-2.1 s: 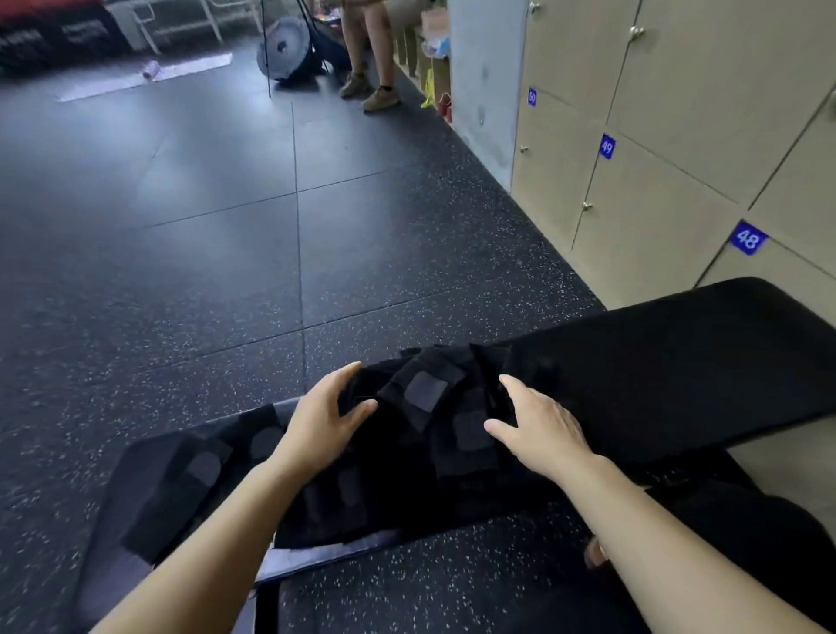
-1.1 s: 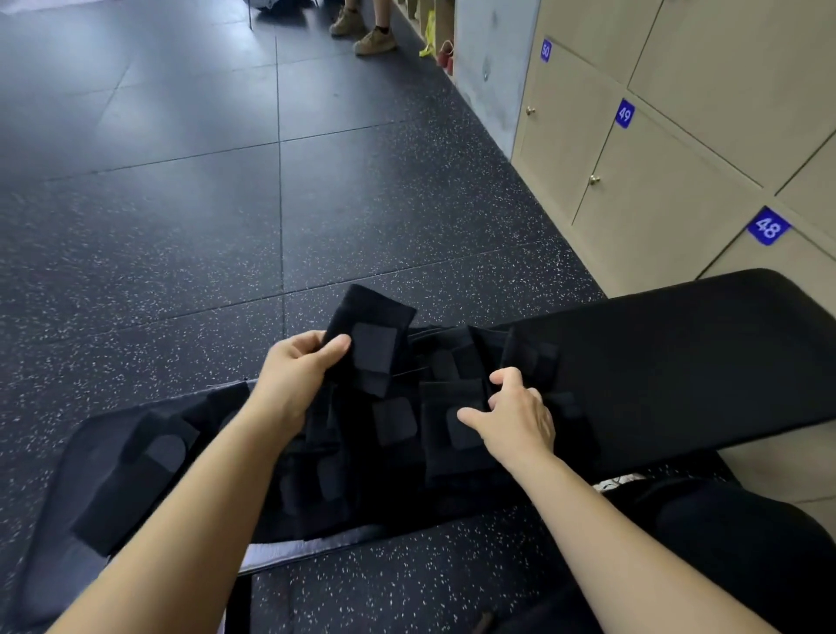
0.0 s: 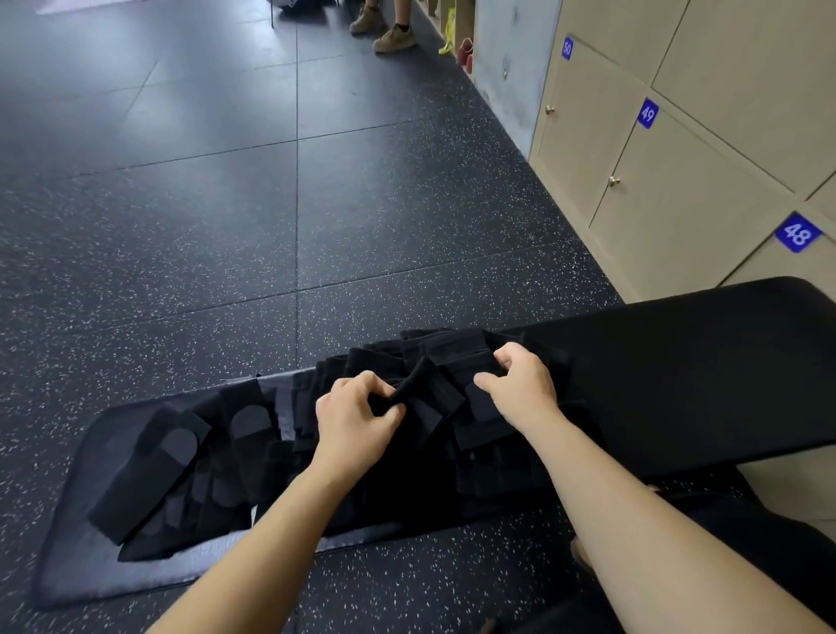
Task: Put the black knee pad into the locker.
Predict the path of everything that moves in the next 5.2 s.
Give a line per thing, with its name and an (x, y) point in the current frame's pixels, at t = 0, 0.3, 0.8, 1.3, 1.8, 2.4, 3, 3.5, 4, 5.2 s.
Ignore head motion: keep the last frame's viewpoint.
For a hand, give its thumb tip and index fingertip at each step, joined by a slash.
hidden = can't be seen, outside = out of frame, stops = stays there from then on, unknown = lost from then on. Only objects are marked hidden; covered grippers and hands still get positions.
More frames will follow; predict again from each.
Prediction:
black knee pad: (478, 395) (505, 379) outside outside outside outside outside outside outside hidden
black knee pad: (455, 346) (509, 317) outside hidden hidden outside outside outside outside outside
black knee pad: (425, 395) (406, 360) (745, 328) hidden hidden hidden hidden hidden hidden outside
left hand: (399, 407)/(390, 401) (385, 357)/(376, 353) (761, 337)/(754, 330) outside outside outside outside outside outside outside
right hand: (480, 374)/(490, 362) (512, 355)/(528, 354) outside outside outside outside outside outside outside outside

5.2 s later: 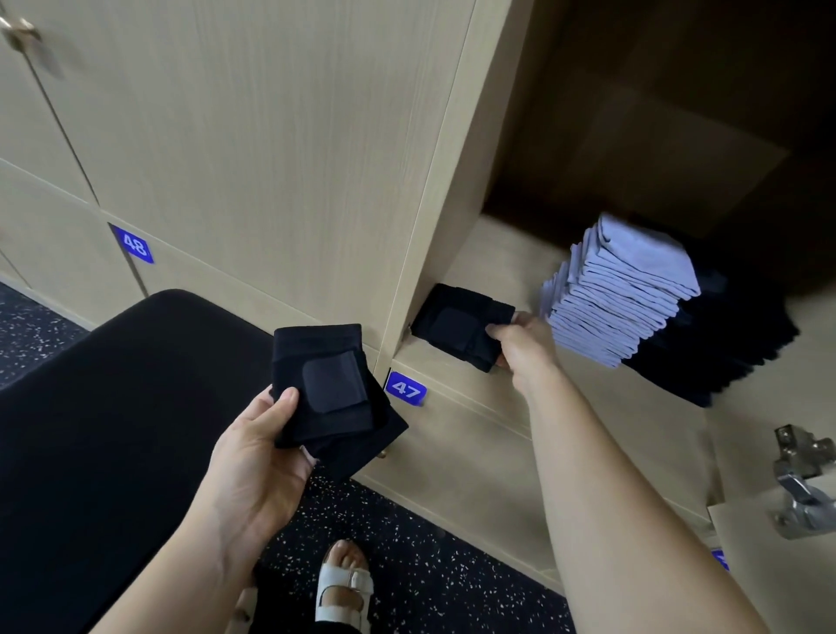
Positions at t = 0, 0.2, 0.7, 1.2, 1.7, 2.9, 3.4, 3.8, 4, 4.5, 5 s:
black knee pad: (461, 324) (458, 327) (441, 363) (441, 363) (441, 363) hidden hidden hidden hidden hidden hidden
black knee pad: (323, 382) (336, 382) (342, 379) (390, 374) (501, 324) (466, 323) (466, 323) hidden hidden hidden hidden
black knee pad: (363, 441) (375, 443) (372, 446) (364, 449) (327, 385) (334, 387) (410, 376) (477, 346) (498, 314) (462, 319) (463, 320)
left hand: (300, 390)/(315, 376) (313, 391)/(327, 377) (317, 391)/(336, 373) (365, 459)/(356, 391) (317, 400)/(313, 367) (320, 382)/(312, 365) (372, 382)/(358, 364) (385, 359)/(354, 315) (366, 353)/(337, 309) (356, 368)/(331, 325) (344, 364)/(315, 318)
right hand: (488, 330)/(490, 321) (489, 328)/(496, 322) (367, 421)/(381, 418) (412, 415)/(424, 425) (535, 323)/(536, 316) (420, 373)/(434, 370) (459, 411)/(467, 414) (517, 365)/(518, 369) (535, 326)/(535, 324) (495, 321)/(501, 324) (511, 339)/(519, 333)

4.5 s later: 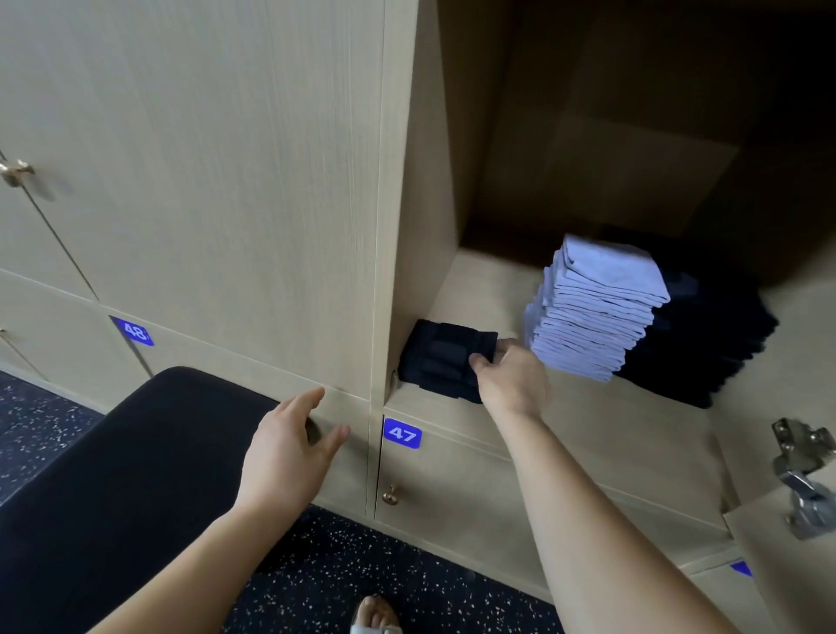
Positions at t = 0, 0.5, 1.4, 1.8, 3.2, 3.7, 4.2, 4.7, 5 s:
black knee pad: hidden hidden hidden hidden hidden hidden hidden outside (433, 543)
left hand: (345, 423)/(318, 383) (330, 423)/(299, 381) unknown
right hand: (478, 354)/(485, 356) (492, 371)/(501, 363) unknown

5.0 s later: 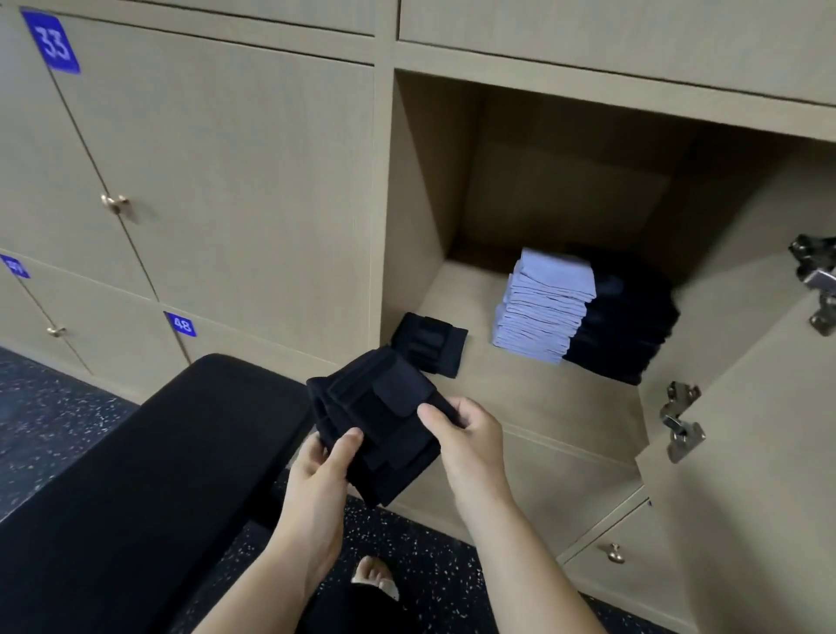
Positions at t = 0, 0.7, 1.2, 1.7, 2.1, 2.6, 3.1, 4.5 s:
black knee pad: (392, 399) (423, 311) (412, 324) (408, 334) (408, 334) (408, 334) hidden hidden
black knee pad: hidden (349, 400) (346, 397) (350, 396) (358, 399) (395, 367) (440, 316) (418, 337)
black knee pad: hidden (368, 425) (365, 419) (367, 423) (358, 464) (367, 428) (349, 395) (376, 413)
left hand: (359, 425)/(366, 420) (337, 425)/(340, 412) (336, 419)/(336, 408) (343, 403)/(338, 403) (342, 427)/(343, 413) (334, 405)/(346, 402) (324, 401)/(329, 402) (350, 442)/(352, 397)
right hand: (420, 409)/(423, 411) (461, 310)/(472, 316) (447, 320)/(454, 323) (445, 327)/(461, 307) (368, 418)/(388, 410) (427, 371)/(429, 365) (458, 306)/(458, 300) (408, 399)/(419, 405)

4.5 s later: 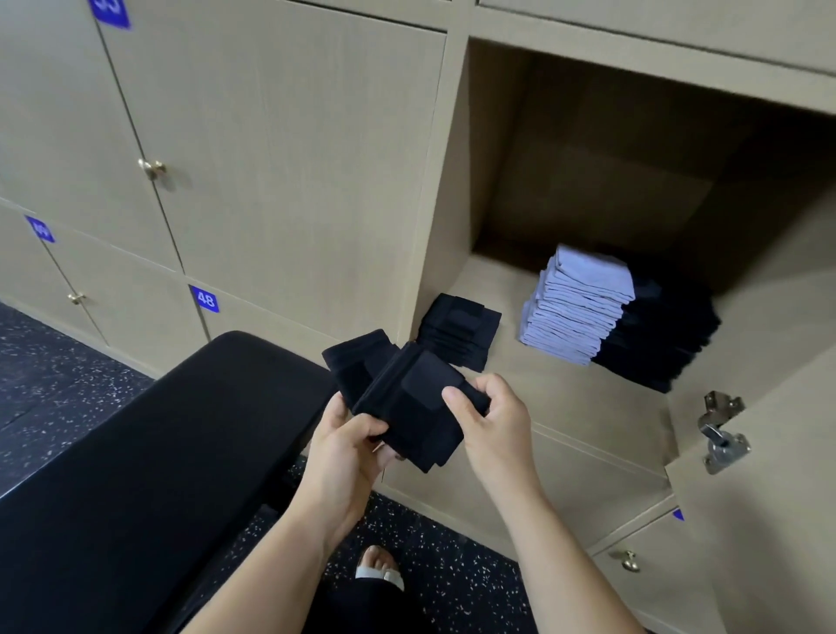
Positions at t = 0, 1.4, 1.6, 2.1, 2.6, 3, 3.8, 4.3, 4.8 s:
black knee pad: (425, 399) (457, 318) (454, 318) (462, 317) (462, 317) (462, 317) hidden hidden hidden
black knee pad: hidden (390, 392) (390, 397) (399, 438) (417, 457) (503, 314) (461, 311) stops
black knee pad: (358, 362) (349, 344) (348, 349) (357, 375) (362, 367) (362, 401) (361, 384) (362, 388) (417, 397)
left hand: (385, 428)/(387, 383) (369, 401)/(365, 372) (369, 406)/(365, 377) (375, 437)/(370, 398) (359, 376)/(377, 366) (346, 394)/(355, 400) (355, 406)/(357, 394) (354, 397)/(357, 388) (396, 387)/(406, 376)
right hand: (445, 389)/(457, 396) (479, 305)/(490, 301) (484, 309)/(496, 295) (409, 382)/(397, 343) (411, 413)/(404, 406) (524, 315)/(532, 309) (477, 312)/(488, 314) (492, 322)/(494, 317) (457, 394)/(448, 380)

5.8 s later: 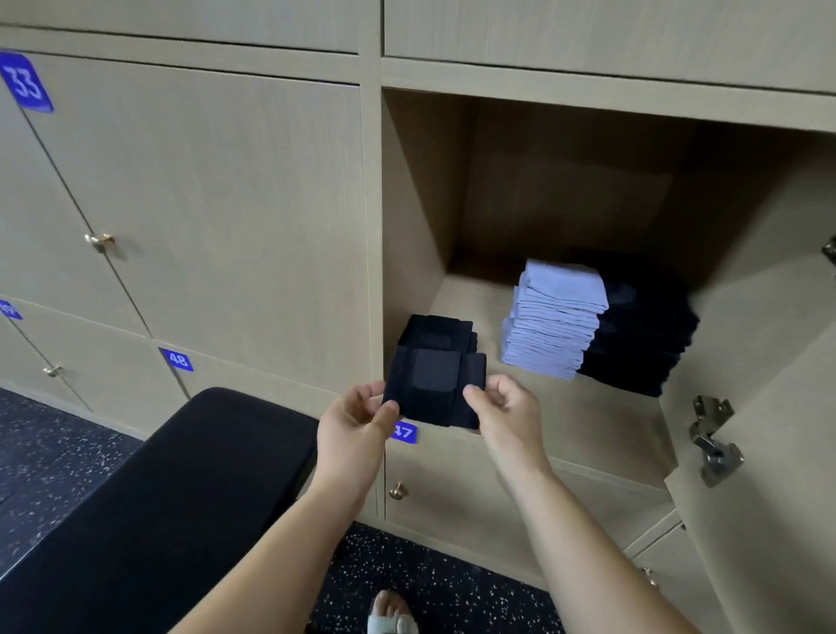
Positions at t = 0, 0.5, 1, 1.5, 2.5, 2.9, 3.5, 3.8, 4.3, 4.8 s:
black knee pad: (435, 387) (440, 312) (439, 337) (436, 339) (390, 390) stops
left hand: (389, 404)/(387, 387) (368, 407)/(359, 387) (372, 413)/(365, 397) (371, 413)/(359, 394) unknown
right hand: (467, 391)/(476, 404) (461, 305)/(460, 306) (463, 325)/(482, 342) (467, 333)/(476, 346) outside outside outside outside outside outside

